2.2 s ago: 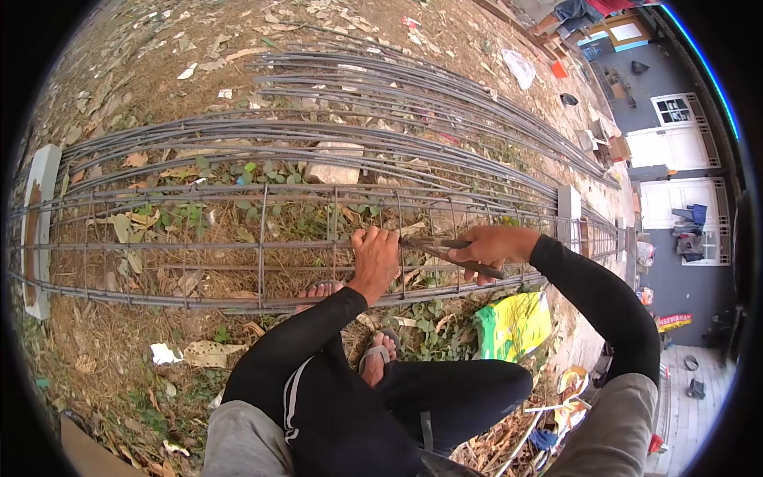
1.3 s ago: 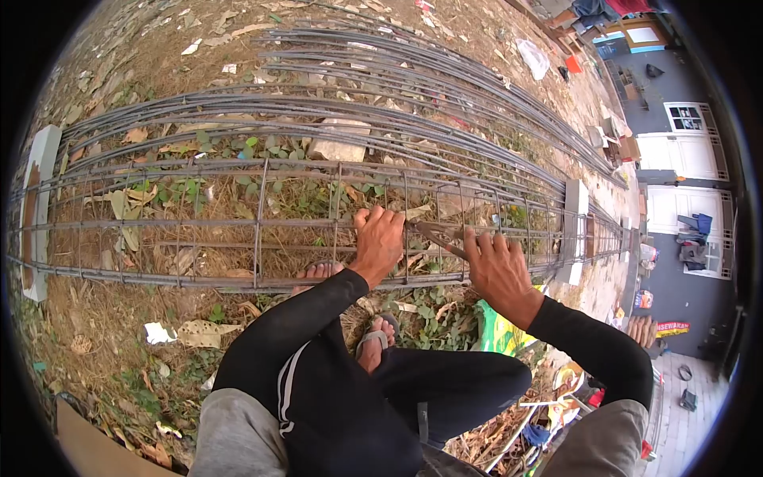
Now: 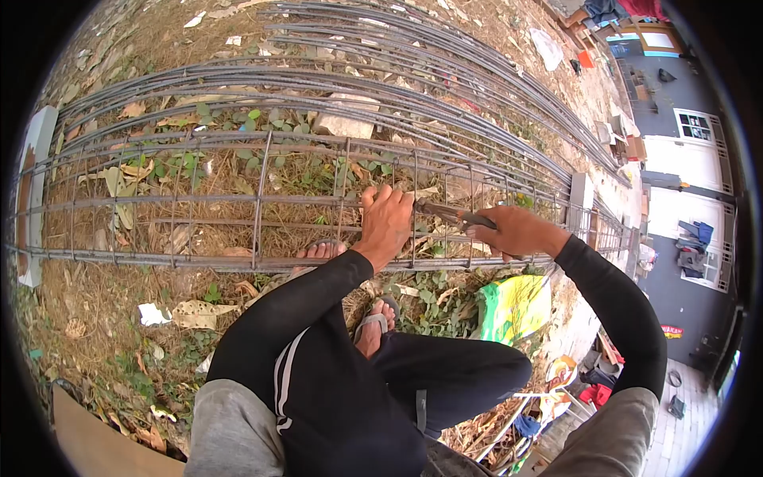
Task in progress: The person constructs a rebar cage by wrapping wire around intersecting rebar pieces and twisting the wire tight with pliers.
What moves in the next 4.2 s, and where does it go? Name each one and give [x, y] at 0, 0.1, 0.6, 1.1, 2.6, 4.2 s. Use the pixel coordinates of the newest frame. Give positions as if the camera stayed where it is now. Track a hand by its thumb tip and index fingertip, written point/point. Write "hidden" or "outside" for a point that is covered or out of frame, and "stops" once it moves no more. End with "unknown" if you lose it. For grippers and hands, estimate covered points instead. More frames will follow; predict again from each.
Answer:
metal pliers: [451, 213] [456, 221] [453, 215] [453, 211] [515, 397] hidden
left hand: [404, 210]/[409, 205] [404, 210]/[408, 204] [404, 210]/[407, 204] [406, 210]/[408, 204] [614, 434]/[621, 416] [518, 231]/[505, 231]
right hand: [470, 238]/[475, 229] [471, 244]/[476, 245] [480, 236]/[489, 211] [494, 229]/[485, 195] [525, 410]/[503, 411] [460, 377]/[466, 372]

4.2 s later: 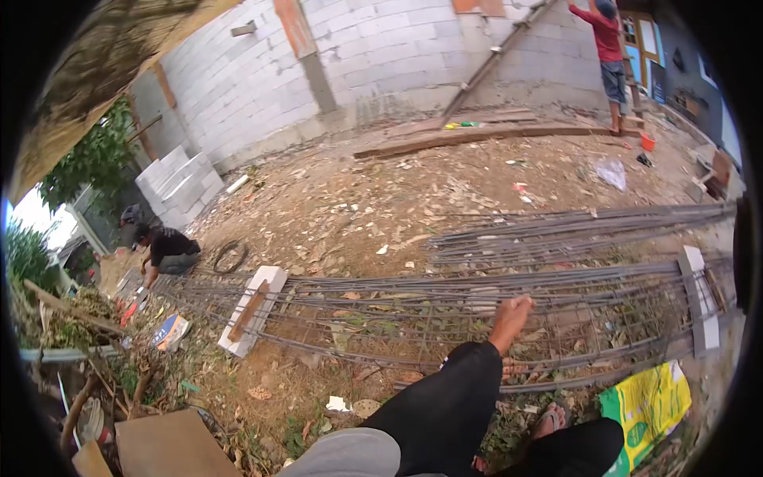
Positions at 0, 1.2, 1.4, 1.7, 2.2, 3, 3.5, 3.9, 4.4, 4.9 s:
single strand of tie wire: hidden hidden hidden hidden [568, 394] [570, 402] [584, 363] [584, 358] [559, 353] [557, 358]
left hand: [526, 297]/[530, 304] [529, 293]/[530, 296] [535, 299]/[535, 303] [578, 398]/[575, 396] [552, 399]/[552, 404] [559, 401]/[559, 405] [560, 357]/[550, 357] [560, 358]/[549, 365] stops
right hand: [576, 473]/[587, 473] [602, 462]/[619, 452] [601, 456]/[619, 448] [638, 390]/[646, 373] [591, 398]/[594, 395] [584, 407]/[581, 404] [620, 371]/[617, 370] [619, 361]/[616, 359] [566, 344]/[566, 343] [563, 354]/[564, 351]

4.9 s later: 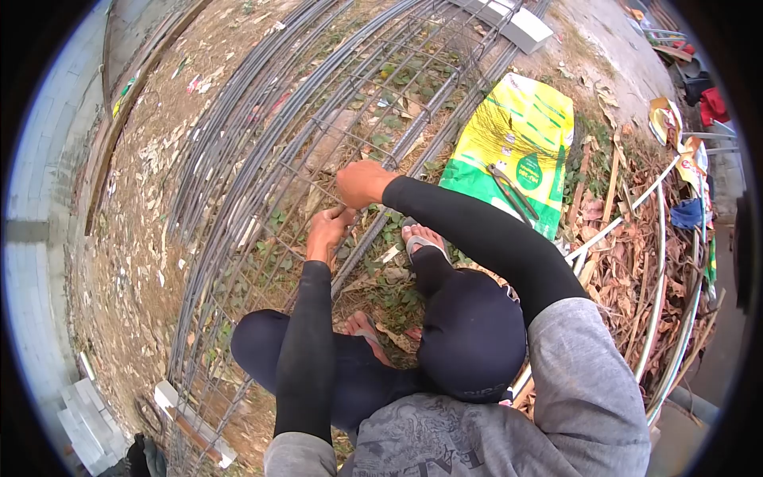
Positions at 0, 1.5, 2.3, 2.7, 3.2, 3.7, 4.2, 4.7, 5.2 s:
single strand of tie wire: [349, 207] [353, 222] [357, 219] [327, 223] [348, 214] [354, 211] [356, 215] [364, 208] [356, 211]
right hand: [349, 200]/[350, 192] [367, 247]/[356, 227] [364, 240]/[355, 225] [333, 211]/[337, 206] [345, 214]/[359, 220] [353, 211]/[358, 219] [358, 219]/[363, 218] [384, 203]/[384, 199] [511, 203]/[519, 191]

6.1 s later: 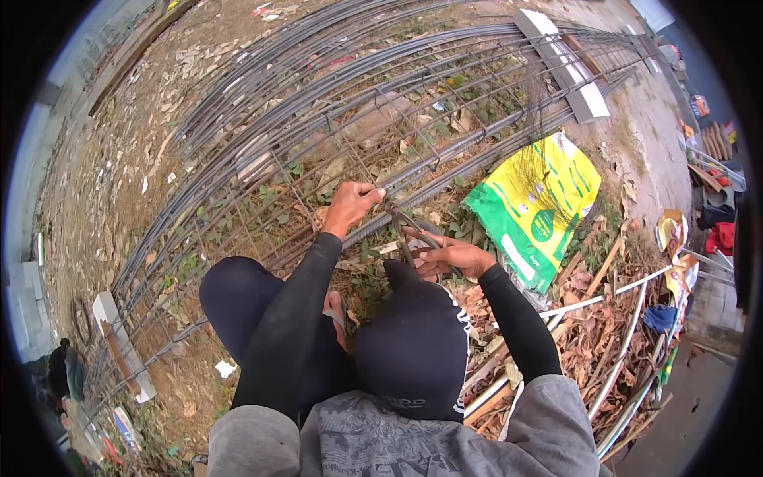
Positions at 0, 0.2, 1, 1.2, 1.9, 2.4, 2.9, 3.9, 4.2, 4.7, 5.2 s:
right hand: [423, 256]/[411, 232] [426, 253]/[413, 231] [422, 239]/[414, 225] [422, 237]/[412, 228] [420, 250]/[424, 240] [405, 250]/[410, 237] [406, 264]/[405, 244] [413, 267]/[406, 242] [421, 251]/[438, 236] [428, 253]/[443, 225] [418, 258]/[420, 242]

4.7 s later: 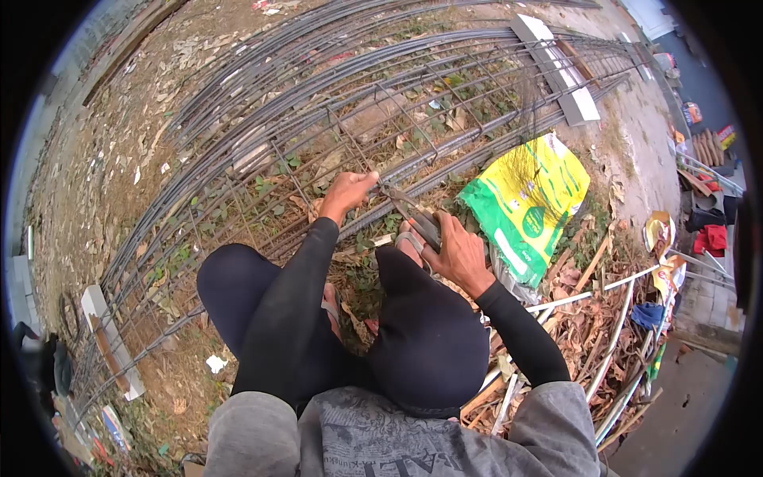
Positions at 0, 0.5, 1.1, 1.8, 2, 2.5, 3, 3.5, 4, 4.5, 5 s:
metal pliers: [411, 213] [411, 216] [413, 209] [413, 208] [406, 212] [408, 211] [528, 305] [530, 365] [501, 357] [470, 347] [438, 337]
left hand: [377, 172]/[372, 187] [380, 182]/[373, 187] [380, 181]/[376, 186] [380, 181]/[375, 184] [380, 182]/[375, 185] [379, 182]/[374, 185] [375, 179]/[371, 182] [262, 187]/[250, 149] [256, 364]/[260, 362] [294, 376]/[294, 381] [337, 298]/[335, 305]
right hand: [426, 242]/[441, 215] [417, 247]/[419, 232] [425, 232]/[443, 223] [423, 236]/[430, 223] [413, 240]/[410, 238] [417, 239]/[421, 235] [521, 318]/[520, 308] [520, 367]/[522, 361] [436, 345]/[438, 355] [408, 248]/[421, 251] [405, 291]/[416, 292]

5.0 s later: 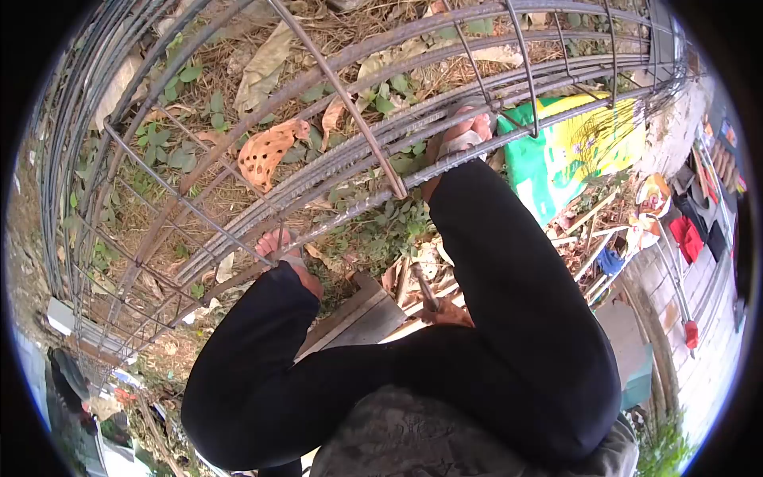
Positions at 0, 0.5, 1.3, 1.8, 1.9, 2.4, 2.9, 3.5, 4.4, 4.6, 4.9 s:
metal pliers: [424, 287] [390, 277] [492, 249] [565, 227] [573, 203] [584, 240] stops
bundle of thin tie wires: [602, 129] [602, 129] [602, 129] [602, 129] [602, 129] [602, 129] [595, 130] [716, 237] [634, 184] [629, 180] [625, 181]
low wooden stool: [358, 317] [353, 338] [416, 280] hidden hidden hidden hidden hidden hidden hidden hidden
left hand: [301, 233]/[297, 232] [288, 285]/[287, 283] [337, 270]/[338, 265] unknown
right hand: [389, 221]/[401, 216] [384, 305]/[392, 292] [449, 221]/[454, 208] [549, 233]/[553, 219] [549, 212]/[563, 194] [589, 198]/[593, 186] [576, 152]/[615, 149] [696, 269]/[693, 260] [617, 222]/[615, 219] [607, 217]/[607, 215] [605, 220]/[606, 215]

